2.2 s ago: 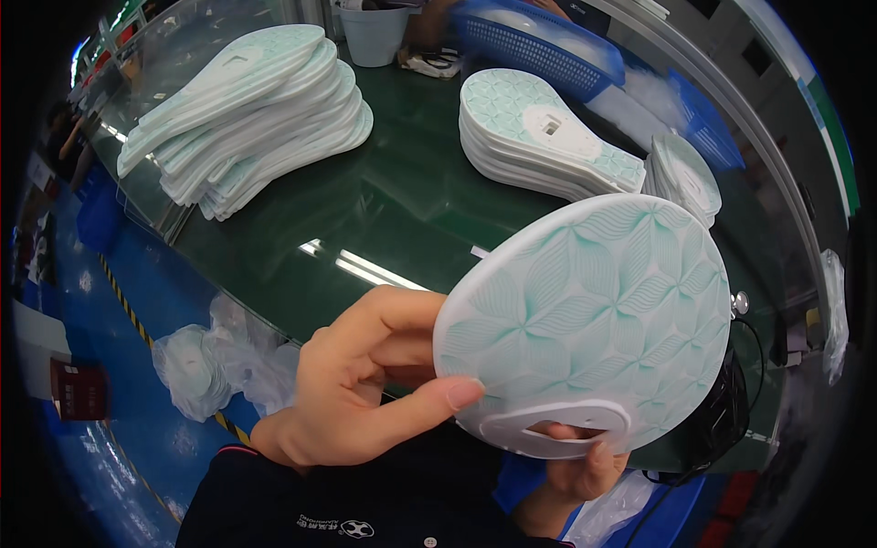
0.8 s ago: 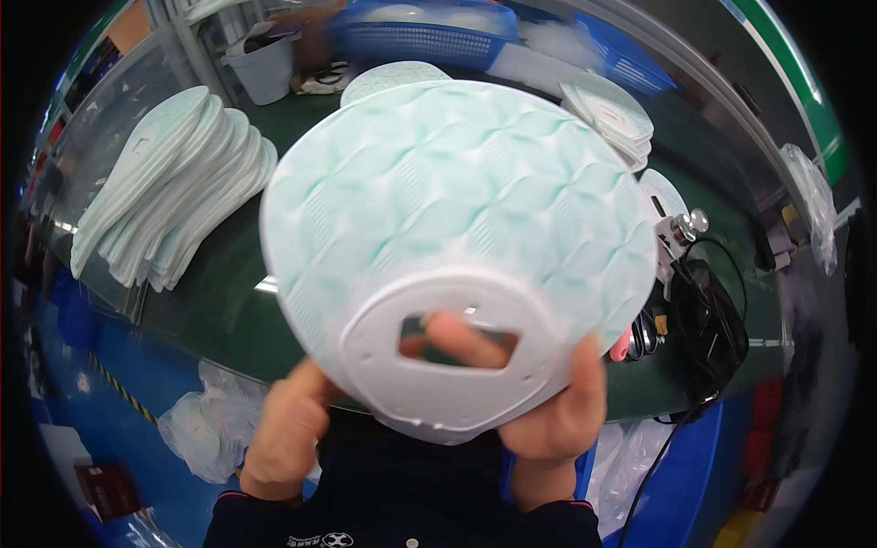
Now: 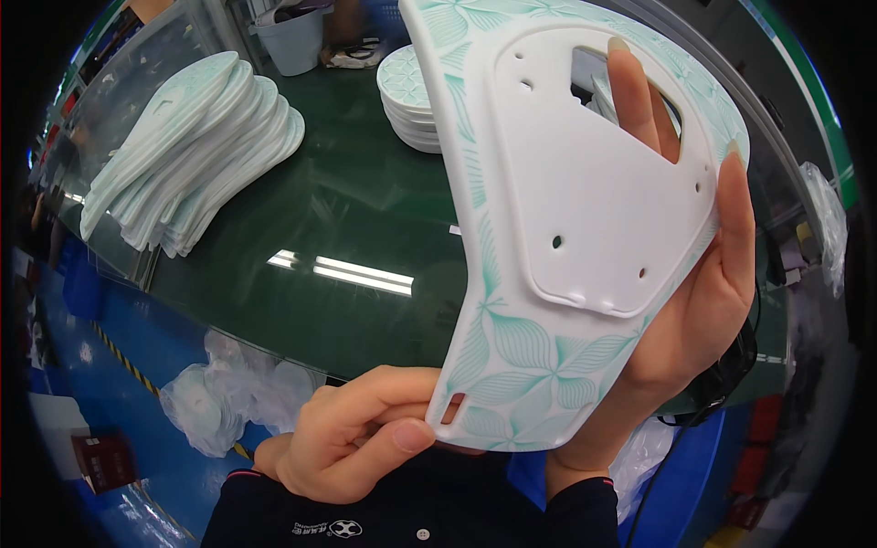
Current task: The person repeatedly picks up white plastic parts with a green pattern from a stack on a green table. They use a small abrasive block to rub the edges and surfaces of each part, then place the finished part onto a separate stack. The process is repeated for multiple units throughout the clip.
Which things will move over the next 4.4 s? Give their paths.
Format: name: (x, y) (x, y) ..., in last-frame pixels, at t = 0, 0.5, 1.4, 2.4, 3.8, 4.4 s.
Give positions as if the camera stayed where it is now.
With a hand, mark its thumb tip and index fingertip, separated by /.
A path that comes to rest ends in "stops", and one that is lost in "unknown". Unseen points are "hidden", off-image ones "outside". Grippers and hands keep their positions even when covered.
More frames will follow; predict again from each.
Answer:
white plastic part with green pattern: (582, 219) (393, 216) (498, 268) (552, 247) (476, 362) (469, 366)
left hand: (412, 432)/(435, 349) (280, 306)/(364, 206) (328, 298)/(322, 176) (429, 414)/(469, 382) (421, 421)/(424, 359) (421, 428)/(414, 392)
right hand: (738, 162)/(636, 67) (448, 387)/(438, 313) (615, 322)/(543, 267) (666, 196)/(579, 137) (501, 389)/(504, 387) (511, 388)/(518, 386)

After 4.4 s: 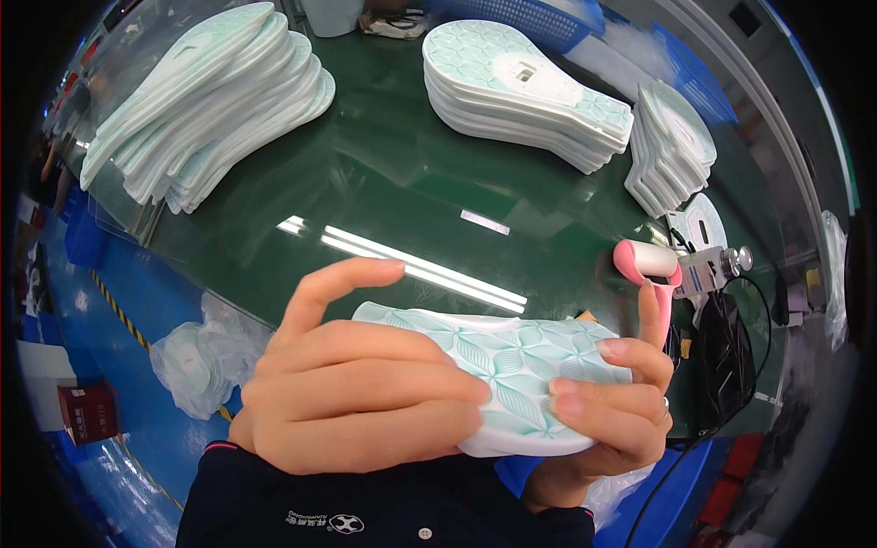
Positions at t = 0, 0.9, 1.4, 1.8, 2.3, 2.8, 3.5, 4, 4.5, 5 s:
white plastic part with green pattern: (514, 381) (481, 379) (485, 384) (485, 389) (510, 352) (511, 356) (507, 356) (498, 357) (500, 352) (523, 356)
small tan abrasive block: (601, 332) (601, 332) (601, 332) (601, 332) (601, 332) (597, 395) (580, 485) (642, 393) (600, 312) (600, 312)
left hand: (454, 444)/(454, 407) (464, 421)/(472, 446) (454, 426)/(451, 446) (451, 439)/(456, 460) (451, 390)/(456, 358) (456, 400)/(474, 374) (474, 424)/(490, 405) (460, 421)/(472, 406) (478, 415)/(488, 400) (463, 463)/(427, 293)
right hand: (550, 407)/(559, 406) (538, 418)/(552, 415) (542, 417)/(560, 427) (544, 400)/(562, 427) (595, 350)/(618, 309) (583, 337)/(599, 321) (533, 465)/(590, 444) (627, 365)/(649, 356) (569, 366)/(621, 313) (612, 377)/(622, 369)

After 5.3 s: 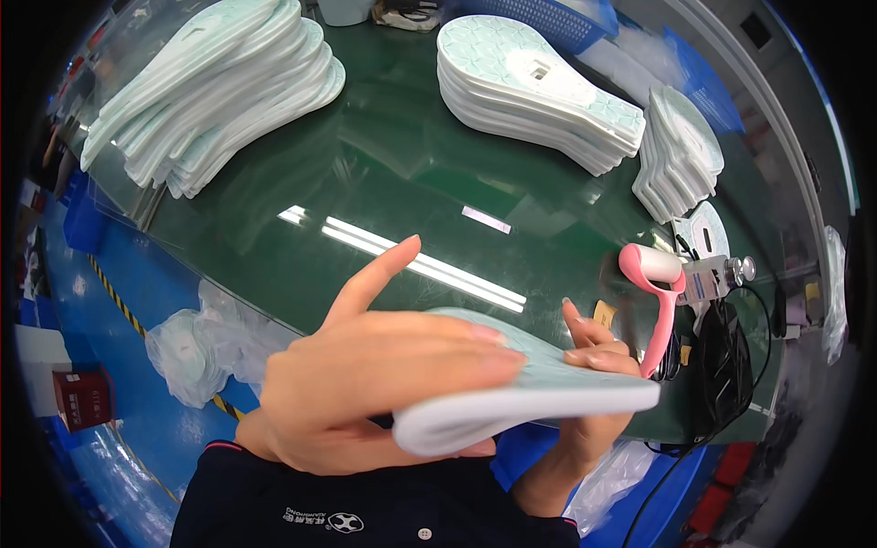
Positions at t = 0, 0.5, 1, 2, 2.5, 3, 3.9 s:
white plastic part with green pattern: (528, 381) (521, 345) (535, 326) (497, 368) (500, 351) (532, 368) (536, 277)
left hand: (461, 445)/(491, 362) (481, 425)/(540, 377) (452, 365)/(450, 302) (434, 348)/(437, 317) (431, 328)/(438, 298) (473, 424)/(500, 391) (519, 383)/(558, 325)
right hand: (567, 375)/(582, 359) (555, 387)/(576, 371) (526, 388)/(583, 314) (533, 426)/(592, 373) (541, 413)/(599, 354) (562, 390)/(575, 298) (553, 435)/(528, 303)

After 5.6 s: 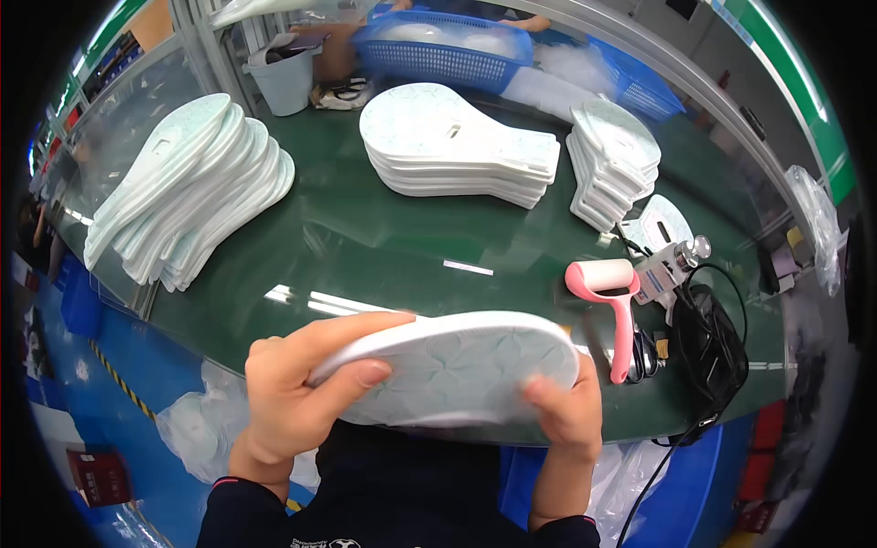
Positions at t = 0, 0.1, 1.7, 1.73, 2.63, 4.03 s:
white plastic part with green pattern: (452, 370) (470, 365) (485, 257) (467, 254) (452, 120) (445, 125)
left hand: (405, 378)/(403, 323) (427, 402)/(413, 330) (358, 286)/(386, 288) (366, 296)/(394, 299) (363, 112)/(346, 104) (168, 136)/(164, 134)
right hand: (514, 381)/(512, 337) (518, 379)/(514, 344) (536, 308)/(508, 265) (532, 302)/(502, 256) (563, 173)/(565, 136) (462, 359)/(455, 310)

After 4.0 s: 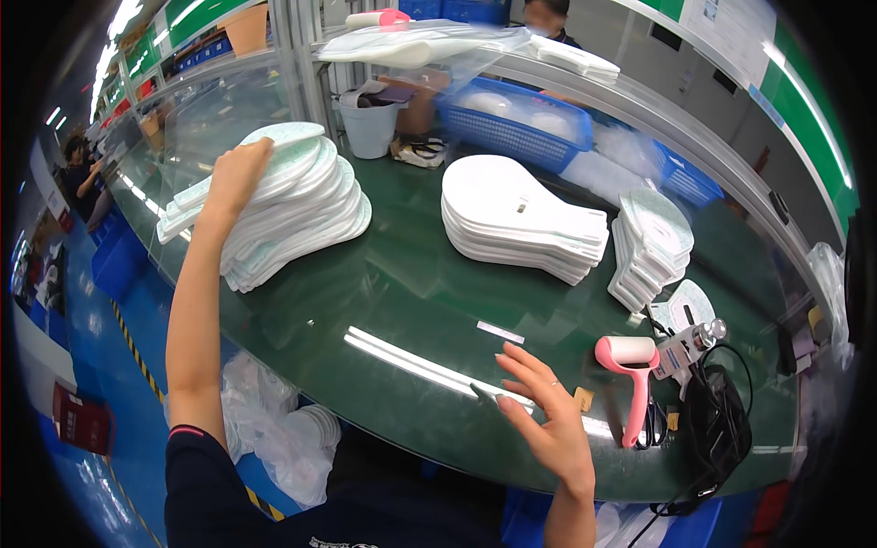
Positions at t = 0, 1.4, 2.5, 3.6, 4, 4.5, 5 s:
white plastic part with green pattern: (254, 162) (526, 354) (541, 383) (538, 394) (517, 394) (562, 399) (474, 363)
left hand: (267, 150)/(263, 147) (438, 409)/(444, 365) (447, 420)/(432, 379) (430, 427)/(425, 380) (377, 370)/(412, 375) (375, 398)/(367, 317) (389, 357)/(408, 335)
right hand: (505, 401)/(507, 359) (603, 423)/(604, 375) (600, 443)/(618, 401) (621, 448)/(649, 413) (598, 466)/(594, 419) (616, 457)/(610, 414) (634, 400)/(630, 373)

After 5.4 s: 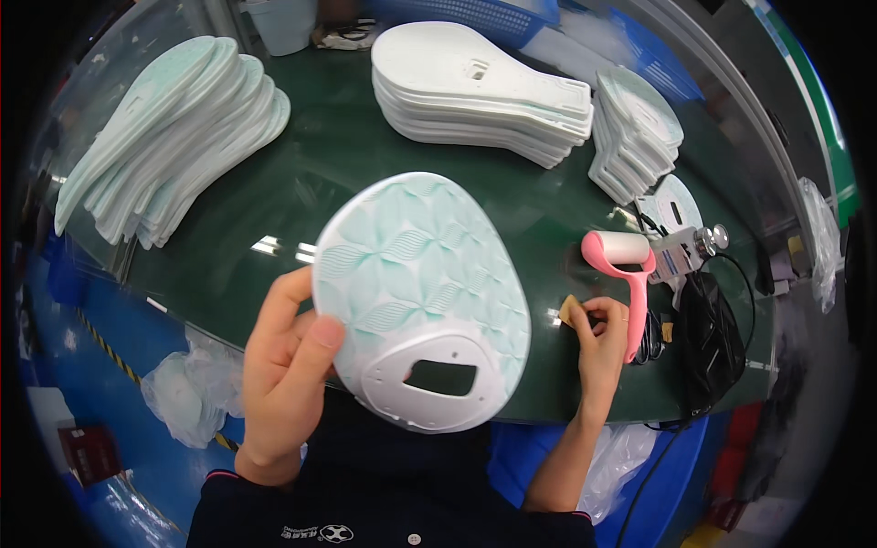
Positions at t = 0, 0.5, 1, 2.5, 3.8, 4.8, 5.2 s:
white plastic part with green pattern: (422, 304) (480, 344) (494, 358) (508, 362) (490, 362) (516, 312) (507, 328)
small tan abrasive block: (570, 311) (556, 435) (540, 442) (546, 444) hidden hidden hidden
left hand: (328, 319)/(339, 271) (416, 397)/(426, 348) (433, 415)/(440, 362) (444, 419)/(459, 378) (420, 405)/(431, 364) (415, 401)/(379, 321) (404, 423)/(353, 347)
right hand: (577, 310)/(590, 308) (496, 427)/(560, 407) (468, 417)/(521, 407) (474, 425)/(533, 411) (556, 470)/(598, 439) (650, 385)/(620, 317) (658, 387)/(623, 321)

